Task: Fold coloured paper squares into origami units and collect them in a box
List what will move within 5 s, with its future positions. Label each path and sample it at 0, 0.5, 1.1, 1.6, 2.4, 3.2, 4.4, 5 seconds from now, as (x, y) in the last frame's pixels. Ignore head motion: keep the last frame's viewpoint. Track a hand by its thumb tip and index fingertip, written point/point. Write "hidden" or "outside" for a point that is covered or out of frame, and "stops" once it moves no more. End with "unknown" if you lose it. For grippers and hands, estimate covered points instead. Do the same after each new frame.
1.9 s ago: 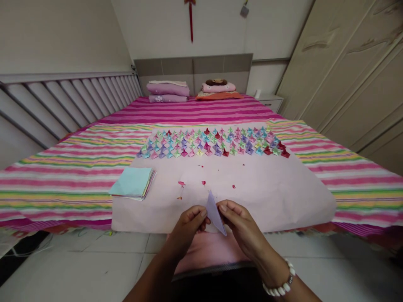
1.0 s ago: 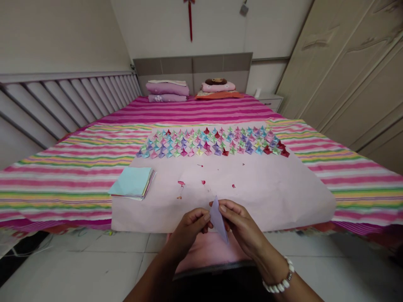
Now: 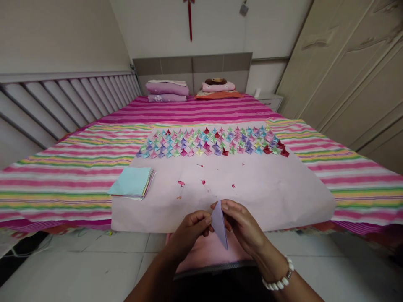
lavender origami paper: (219, 222) (218, 219) (215, 210) (212, 215) (213, 217) (217, 209) (218, 226) (213, 212)
left hand: (212, 217)/(212, 228) (210, 215)/(210, 226) (215, 215)/(209, 202) (208, 215)/(208, 201) (214, 225)/(214, 213) (210, 209)/(211, 210) (217, 216)/(215, 223) (210, 208)/(203, 218)
right hand: (221, 203)/(211, 207) (220, 212)/(211, 203) (215, 212)/(208, 210) (216, 215)/(205, 206) (220, 212)/(213, 208) (214, 208)/(216, 213) (217, 210)/(225, 222) (219, 208)/(216, 198)

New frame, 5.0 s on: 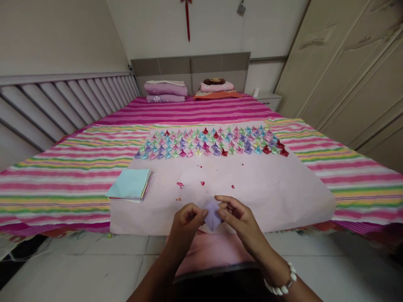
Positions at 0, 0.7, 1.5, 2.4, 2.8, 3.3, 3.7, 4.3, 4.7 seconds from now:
lavender origami paper: (212, 215) (211, 219) (210, 223) (209, 224) (210, 225) (210, 213) (208, 215) (208, 215) (209, 209)
left hand: (209, 210)/(202, 221) (209, 220)/(203, 213) (211, 223)/(206, 222) (205, 221)/(208, 216) (204, 220)/(210, 221) (210, 222)/(207, 224) (215, 221)/(204, 206) (206, 212)/(211, 222) (210, 214)/(211, 222)
right hand: (219, 210)/(215, 200) (215, 218)/(216, 211) (210, 227)/(215, 222) (216, 221)/(212, 217) (219, 222)/(215, 219) (212, 221)/(213, 203) (213, 219)/(212, 197) (216, 215)/(214, 193) (219, 209)/(220, 188)

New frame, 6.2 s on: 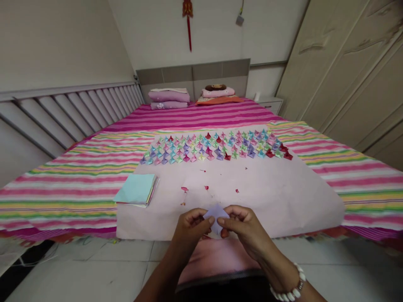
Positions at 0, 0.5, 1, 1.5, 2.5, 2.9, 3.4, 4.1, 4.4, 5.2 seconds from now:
lavender origami paper: (216, 217) (215, 226) (216, 227) (216, 226) (213, 215) (216, 215) (209, 214) (210, 216) (212, 217) (217, 220)
left hand: (215, 218)/(214, 221) (208, 221)/(211, 218) (214, 223)/(209, 225) (217, 223)/(215, 227) (217, 216)/(214, 230) (219, 222)/(217, 223) (211, 214)/(211, 206) (208, 217)/(212, 207) (211, 219)/(211, 205) (216, 229)/(221, 216)
right hand: (218, 220)/(217, 220) (223, 222)/(220, 219) (222, 225)/(221, 223) (217, 224)/(222, 227) (222, 214)/(225, 219) (221, 212)/(223, 219) (218, 218)/(217, 218) (216, 218)/(215, 218) (217, 222)/(209, 214) (220, 217)/(218, 218)

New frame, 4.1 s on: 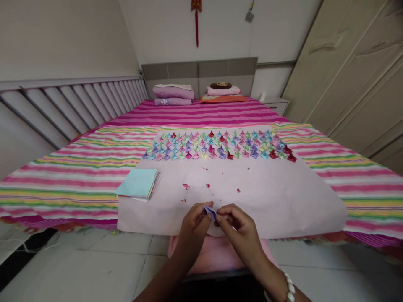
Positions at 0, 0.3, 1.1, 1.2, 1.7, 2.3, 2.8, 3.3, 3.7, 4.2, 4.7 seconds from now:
lavender origami paper: (211, 213) (213, 214) (218, 218) (217, 216) (215, 214) (217, 218) (214, 220) (214, 216) (216, 220) (214, 220) (216, 223)
left hand: (210, 215)/(213, 205) (212, 216)/(213, 203) (217, 227)/(222, 214) (218, 225)/(220, 214) (215, 216)/(212, 206) (213, 214)/(214, 213) (212, 212)/(208, 223) (216, 216)/(212, 210) (217, 221)/(207, 220) (218, 226)/(208, 220) (217, 222)/(215, 222)
right hand: (218, 216)/(216, 216) (218, 220)/(211, 211) (222, 215)/(219, 216) (221, 211)/(219, 216) (216, 216)/(218, 217) (213, 222)/(217, 226) (210, 223)/(215, 237) (213, 221)/(216, 230) (218, 223)/(221, 216) (216, 224)/(220, 218) (217, 222)/(219, 222)

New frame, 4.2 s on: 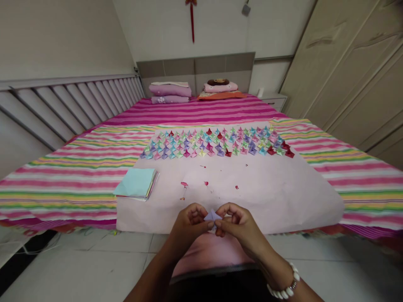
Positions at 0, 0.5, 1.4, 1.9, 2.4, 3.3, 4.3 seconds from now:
left hand: (216, 223)/(206, 218) (215, 219)/(213, 220) (213, 218)/(217, 214) (219, 219)/(213, 215) (216, 218)/(212, 217) (211, 220)/(210, 209) (213, 216)/(209, 202)
right hand: (214, 222)/(219, 215) (215, 219)/(218, 219) (220, 215)/(222, 216) (216, 214)/(218, 216) (216, 218)/(215, 214) (223, 222)/(212, 223) (215, 222)/(219, 216)

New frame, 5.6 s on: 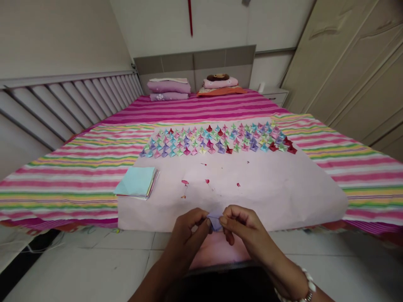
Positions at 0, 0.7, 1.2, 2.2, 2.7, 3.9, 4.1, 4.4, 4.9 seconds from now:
lavender origami paper: (215, 221) (216, 225) (214, 222) (215, 212) (221, 207) (216, 215) (216, 218) (218, 218) (216, 213)
left hand: (211, 219)/(215, 230) (212, 216)/(212, 233) (218, 219)/(215, 232) (215, 208)/(214, 222) (212, 203)/(215, 220) (217, 212)/(214, 212) (211, 214)/(213, 215) (216, 213)/(213, 215) (218, 215)/(212, 208)
right hand: (220, 217)/(225, 228) (219, 218)/(226, 229) (218, 218)/(225, 227) (221, 206)/(219, 209) (219, 208)/(220, 214) (219, 214)/(220, 211) (220, 215)/(222, 214) (220, 217)/(220, 219) (218, 218)/(219, 214)

